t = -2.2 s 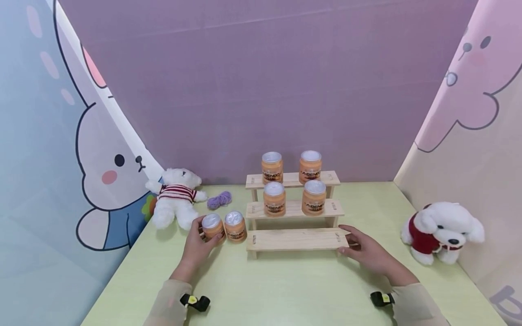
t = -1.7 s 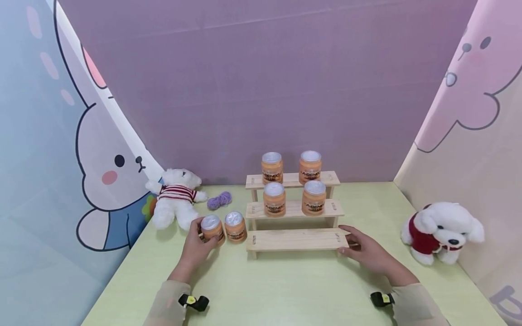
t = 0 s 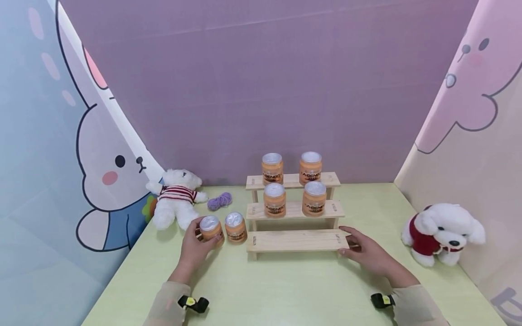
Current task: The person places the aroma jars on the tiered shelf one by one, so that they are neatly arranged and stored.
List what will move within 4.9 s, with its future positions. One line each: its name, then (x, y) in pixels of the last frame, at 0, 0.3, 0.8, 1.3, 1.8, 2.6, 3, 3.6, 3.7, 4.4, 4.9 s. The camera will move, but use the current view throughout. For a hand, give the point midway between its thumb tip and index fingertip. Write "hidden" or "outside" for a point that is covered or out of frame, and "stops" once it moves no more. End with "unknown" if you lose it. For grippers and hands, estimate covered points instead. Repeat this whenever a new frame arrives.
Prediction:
orange aroma jar with silver top: (210, 229) (209, 227) (205, 222) (207, 218) (213, 216) (240, 220) (258, 223) (284, 227) (288, 227) (306, 230) (311, 231)
left hand: (211, 228) (208, 226) (204, 219) (206, 216) (213, 215) (241, 219) (259, 222) (285, 227) (288, 227) (306, 229) (311, 230)

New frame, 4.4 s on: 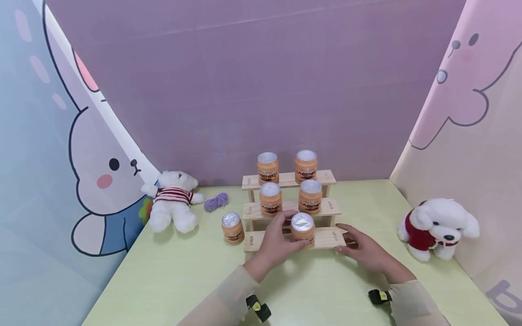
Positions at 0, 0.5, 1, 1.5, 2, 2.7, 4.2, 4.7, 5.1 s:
orange aroma jar with silver top: (303, 229) (308, 229) (313, 228) stops
left hand: (302, 228) (307, 229) (309, 230) (311, 229) (310, 229) (308, 229) (254, 216) (226, 211) (220, 213)

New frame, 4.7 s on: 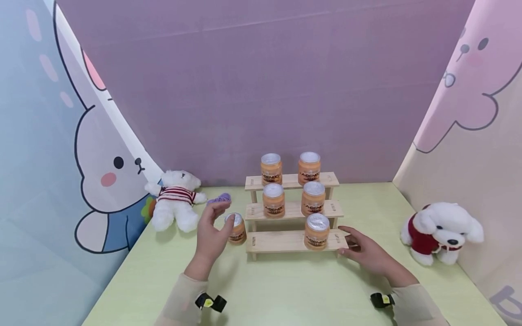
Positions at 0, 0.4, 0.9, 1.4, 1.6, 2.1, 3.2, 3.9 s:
left hand: (229, 211) (223, 213) (224, 217) (230, 223) stops

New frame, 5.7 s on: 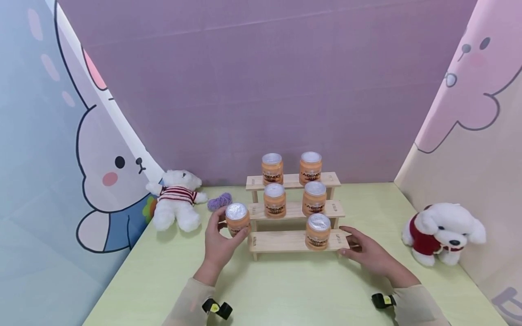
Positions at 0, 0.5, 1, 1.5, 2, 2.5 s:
orange aroma jar with silver top: (238, 219) (257, 224) (272, 230) (275, 232) stops
left hand: (237, 219) (256, 224) (272, 231) stops

